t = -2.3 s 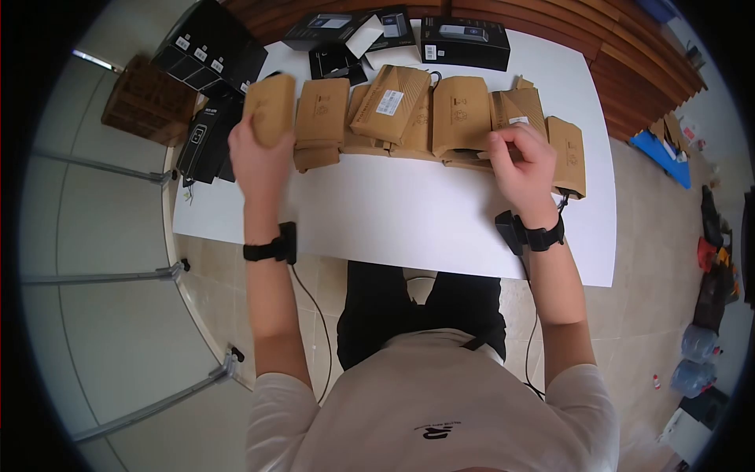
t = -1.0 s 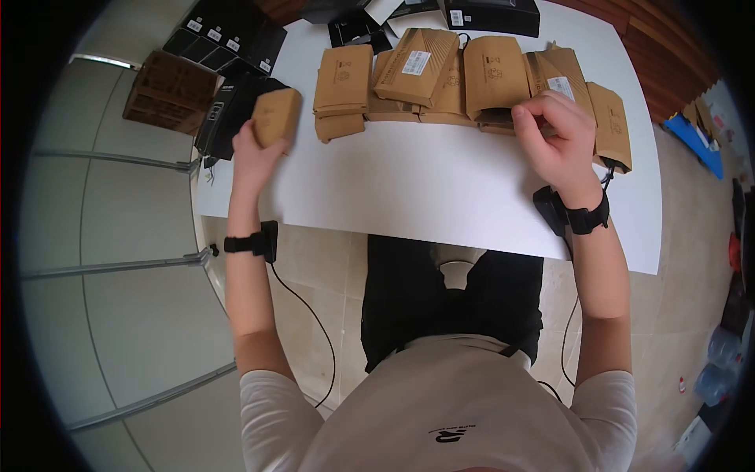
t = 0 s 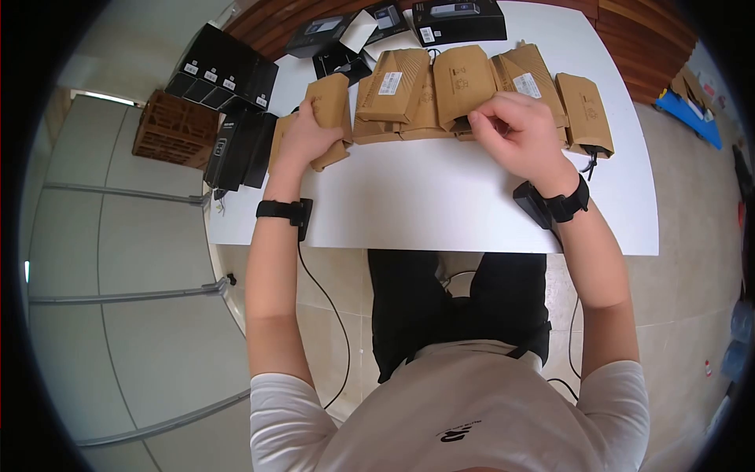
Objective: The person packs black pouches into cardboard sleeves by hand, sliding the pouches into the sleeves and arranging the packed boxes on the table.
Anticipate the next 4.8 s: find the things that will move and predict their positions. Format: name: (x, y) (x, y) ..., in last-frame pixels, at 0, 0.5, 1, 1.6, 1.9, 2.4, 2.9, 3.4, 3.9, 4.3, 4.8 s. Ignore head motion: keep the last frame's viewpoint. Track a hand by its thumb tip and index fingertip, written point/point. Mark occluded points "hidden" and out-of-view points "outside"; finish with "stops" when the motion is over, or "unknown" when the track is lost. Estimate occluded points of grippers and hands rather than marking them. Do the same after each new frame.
plain brown cardboard sleeve: (329, 104) (275, 135) (276, 142) stops
brown cardboard sleeve with barcode label: (330, 155) (330, 155) (331, 115) (313, 140) (358, 184) (402, 193) (407, 190) (375, 194) (406, 199) (385, 195) (369, 189)
black strap bundle: hidden hidden hidden hidden (390, 168) (444, 178) (451, 164) (429, 155) (450, 160) (449, 155) (471, 141)
left hand: (338, 131)/(312, 106) (293, 153)/(258, 140) (347, 125)/(320, 127) (325, 165)/(287, 139) (348, 221)/(325, 163) (382, 226)/(376, 167) (387, 224)/(383, 169) (366, 230)/(346, 174) (390, 235)/(378, 177) (378, 231)/(365, 175) (394, 219)/(369, 147)
right hand: (476, 117)/(483, 123) (475, 118)/(482, 124) (474, 119)/(480, 124) (472, 122)/(484, 128) (455, 140)/(455, 138) (452, 197)/(433, 165) (450, 173)/(453, 164) (444, 152)/(449, 152) (439, 177)/(427, 145) (452, 145)/(449, 141) (480, 108)/(476, 103)

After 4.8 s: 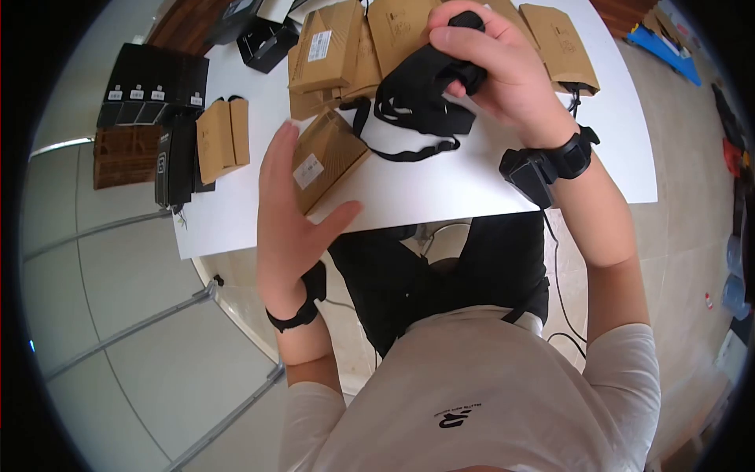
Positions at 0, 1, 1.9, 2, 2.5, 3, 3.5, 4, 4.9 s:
black strap bundle: (422, 94) (445, 44) (299, 132) (300, 134) (318, 97) (390, 89) (325, 125) (280, 103) (343, 121)
left hand: (347, 204)/(297, 128) (420, 137)/(429, 104) (230, 81)/(247, 49) (235, 78)/(250, 46) (244, 91)/(314, 41) (299, 87)/(392, 72) (289, 80)/(331, 62) (234, 44)/(256, 9) (386, 162)/(381, 120)
right hand: (428, 50)/(422, 45) outside (350, 160)/(343, 121) (340, 167)/(336, 114) (344, 127)/(342, 113) (413, 119)/(418, 94) (359, 193)/(368, 168) (363, 200)/(375, 187) (358, 131)/(381, 168)

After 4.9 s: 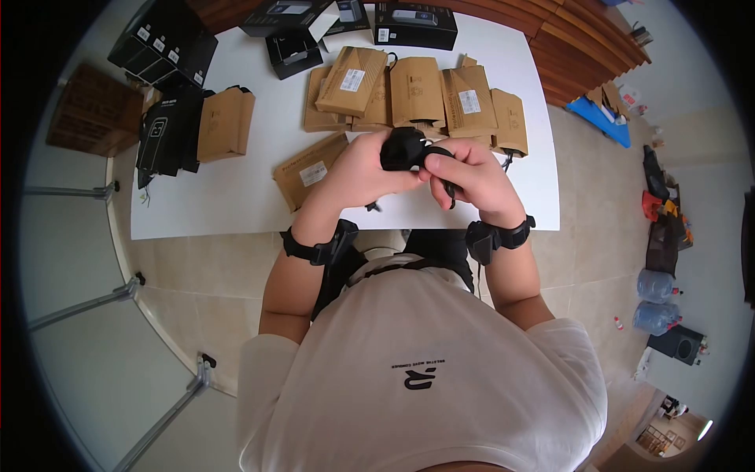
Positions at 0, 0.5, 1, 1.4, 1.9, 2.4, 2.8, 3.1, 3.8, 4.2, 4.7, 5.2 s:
black strap bundle: (407, 151) (392, 143) (375, 138) (335, 127) (347, 139) (327, 139) (386, 167) (386, 174) (407, 215) (417, 230) (416, 220) (415, 203)
left hand: (423, 180)/(417, 155) (403, 145)/(408, 151) (402, 141)/(400, 124) (339, 99)/(344, 97) (377, 135)/(373, 129) (343, 119)/(337, 115) (394, 210)/(407, 168) (398, 213)/(401, 178) (408, 235)/(436, 205) (411, 248)/(436, 207) (406, 239)/(426, 170) (415, 217)/(421, 158)
right hand: (426, 161)/(429, 182) (423, 144)/(426, 138) (404, 161)/(403, 142) (387, 205)/(387, 190) (415, 183)/(415, 180) (387, 219)/(391, 227) (394, 187)/(394, 188) (406, 182)/(431, 146) (404, 242)/(396, 203) (415, 250)/(407, 223) (408, 243)/(394, 221) (411, 196)/(406, 194)

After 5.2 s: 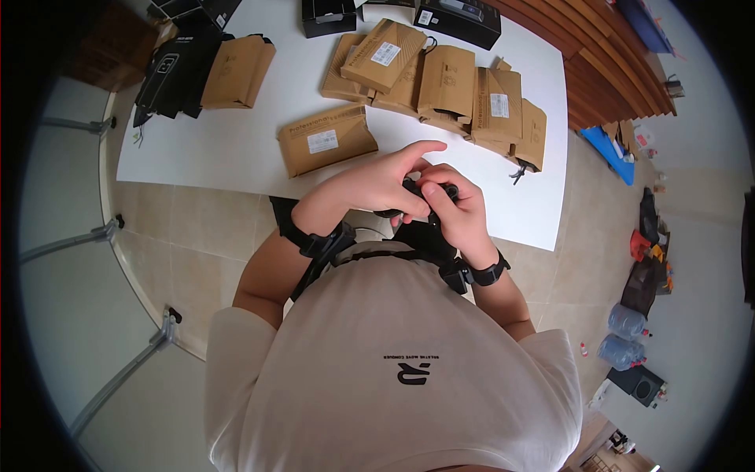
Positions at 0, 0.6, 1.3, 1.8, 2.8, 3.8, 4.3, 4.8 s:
brown cardboard sleeve with barcode label: (327, 139) (327, 139) (336, 137) (360, 159) (363, 168) stops
black strap bundle: (428, 196) (436, 187) (447, 182) (422, 155) (410, 176) (414, 174) (415, 165) (408, 172)
left hand: (426, 210)/(443, 151) (426, 210)/(430, 138) (333, 170)/(312, 112) (351, 184)/(342, 133) (352, 189)/(342, 137) stops
right hand: (426, 188)/(421, 185) (422, 190)/(426, 172) (455, 168)/(450, 159) (429, 143)/(429, 138) (415, 175)/(400, 157) (413, 160)/(417, 150) (419, 165)/(419, 143) (404, 170)/(398, 157)

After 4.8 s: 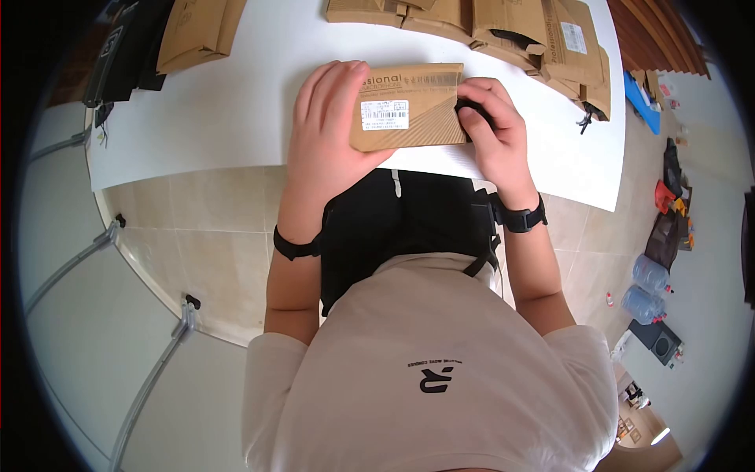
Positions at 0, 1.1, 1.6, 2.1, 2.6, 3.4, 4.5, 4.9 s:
plain brown cardboard sleeve: (193, 31) (193, 31) (193, 31) (193, 31) (193, 31) (201, 6) (397, 130) (414, 137)
brown cardboard sleeve with barcode label: (406, 107) (403, 104) (266, 73) (290, 71) (270, 30) (274, 7) stops
black strap bundle: hidden hidden hidden hidden hidden hidden (456, 139) (469, 148)
left hand: (390, 139)/(371, 68) (391, 138)/(370, 67) (292, 101)/(225, 76) (319, 128)/(271, 84) (296, 75)/(255, 38) (226, 24)/(171, 15) (366, 163)/(388, 100) (377, 166)/(408, 109)
right hand: (464, 112)/(454, 94) (463, 116)/(448, 103) (488, 109)/(477, 96) (477, 120)/(464, 113) (476, 124)/(465, 119) (473, 129)/(464, 125) (455, 157)/(449, 111) (449, 154)/(441, 126)

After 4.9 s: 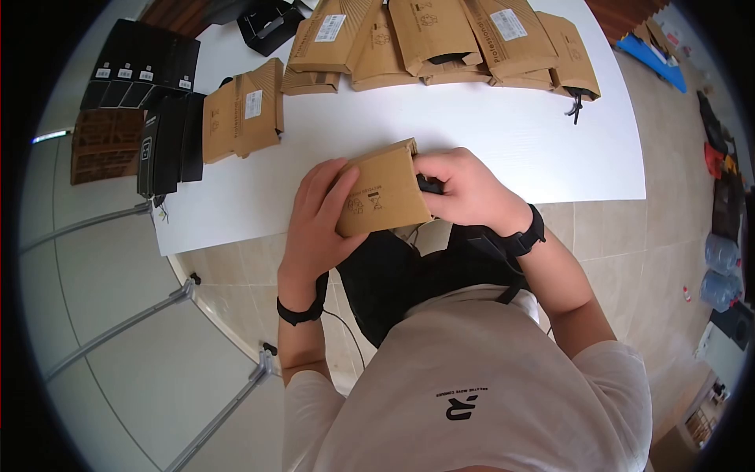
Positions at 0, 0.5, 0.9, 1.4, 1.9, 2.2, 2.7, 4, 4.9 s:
plain brown cardboard sleeve: (380, 190) (350, 184) (349, 182) (331, 166) (317, 175) stops
black strap bundle: (429, 185) (407, 160) (409, 159) (421, 130) (358, 220) (393, 210) (422, 169) (395, 233) (372, 202)
left hand: (363, 220)/(357, 171) (334, 219)/(315, 168) (337, 217)/(316, 167) (326, 208)/(297, 152) (325, 229)/(349, 180) (365, 216)/(358, 169) (404, 191)/(401, 147) (410, 278)/(414, 217) (412, 205)/(357, 151)
right hand: (411, 196)/(397, 173) (412, 173)/(408, 119) (414, 163)/(407, 135) (439, 127)/(438, 105) (377, 239)/(383, 204) (413, 233)/(422, 167) (440, 186)/(435, 148) (391, 243)/(379, 184) (379, 201)/(349, 183)

